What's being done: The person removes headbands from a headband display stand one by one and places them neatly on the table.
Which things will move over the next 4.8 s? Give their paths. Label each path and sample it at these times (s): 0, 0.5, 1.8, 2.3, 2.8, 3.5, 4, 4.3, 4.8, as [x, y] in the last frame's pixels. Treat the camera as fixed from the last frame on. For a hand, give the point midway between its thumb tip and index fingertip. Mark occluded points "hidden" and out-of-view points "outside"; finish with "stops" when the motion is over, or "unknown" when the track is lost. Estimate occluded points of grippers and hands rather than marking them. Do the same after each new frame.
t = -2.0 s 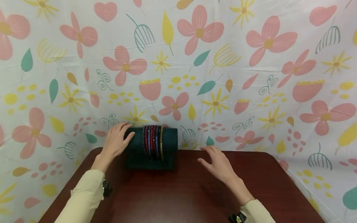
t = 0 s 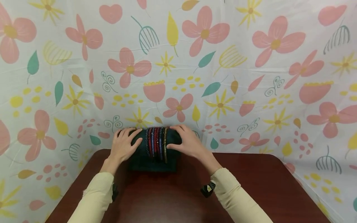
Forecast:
gold beaded headband: [165, 143] [165, 142] [173, 142] [179, 142] [182, 144] [180, 154] [187, 151] [188, 156] [191, 164]
right hand: [175, 137] [169, 138] [176, 140] [182, 139] [186, 143] [193, 150] [197, 146] [199, 147] [200, 151]

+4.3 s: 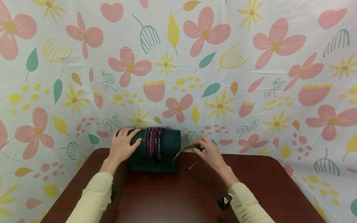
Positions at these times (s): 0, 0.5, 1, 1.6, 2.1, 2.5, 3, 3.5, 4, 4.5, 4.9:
gold beaded headband: [187, 156] [190, 164] [190, 173] [189, 178] [190, 180] stops
right hand: [199, 148] [199, 152] [195, 158] [192, 164] [192, 166] [195, 162] [196, 154] [192, 143] [184, 137] [172, 136] [167, 138]

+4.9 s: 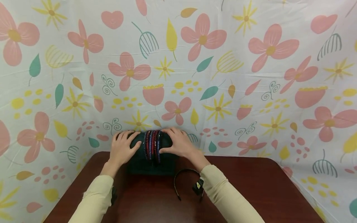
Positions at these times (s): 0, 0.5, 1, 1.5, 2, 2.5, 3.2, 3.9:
black headband: [161, 144] [161, 144] [162, 144] [170, 144] [177, 143] [181, 144] [186, 148] [201, 158]
right hand: [166, 141] [164, 142] [167, 143] [172, 143] [179, 142] [182, 142] [189, 144] [201, 152]

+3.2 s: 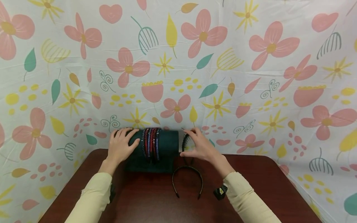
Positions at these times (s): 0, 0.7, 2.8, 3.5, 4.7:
black headband: [185, 146] [199, 156] [213, 179] [217, 182] [217, 182]
right hand: [188, 142] [200, 150] [210, 173] [212, 167] [203, 151]

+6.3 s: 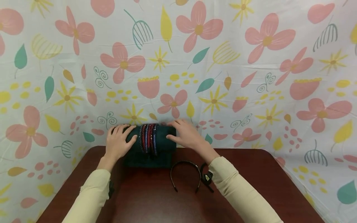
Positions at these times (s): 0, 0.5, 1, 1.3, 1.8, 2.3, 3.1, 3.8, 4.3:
blue beaded headband: [155, 139] [155, 139] [155, 139] [154, 138] [155, 139] [158, 138] [167, 138] [175, 138] [181, 138]
right hand: [173, 131] [165, 132] [158, 133] [157, 134] [159, 135] [162, 136] [170, 136] [178, 136] [184, 136]

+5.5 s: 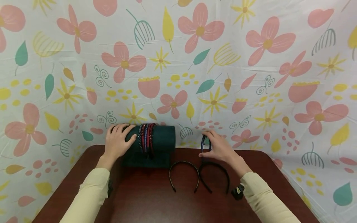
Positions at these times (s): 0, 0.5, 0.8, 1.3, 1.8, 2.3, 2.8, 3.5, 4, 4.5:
blue beaded headband: [204, 146] [215, 153] [221, 157] [231, 166] [236, 172] [239, 176] [242, 178] stops
right hand: [206, 144] [217, 149] [223, 151] [230, 159] [233, 165] [235, 170] [233, 162] [225, 156] [218, 151] [211, 145]

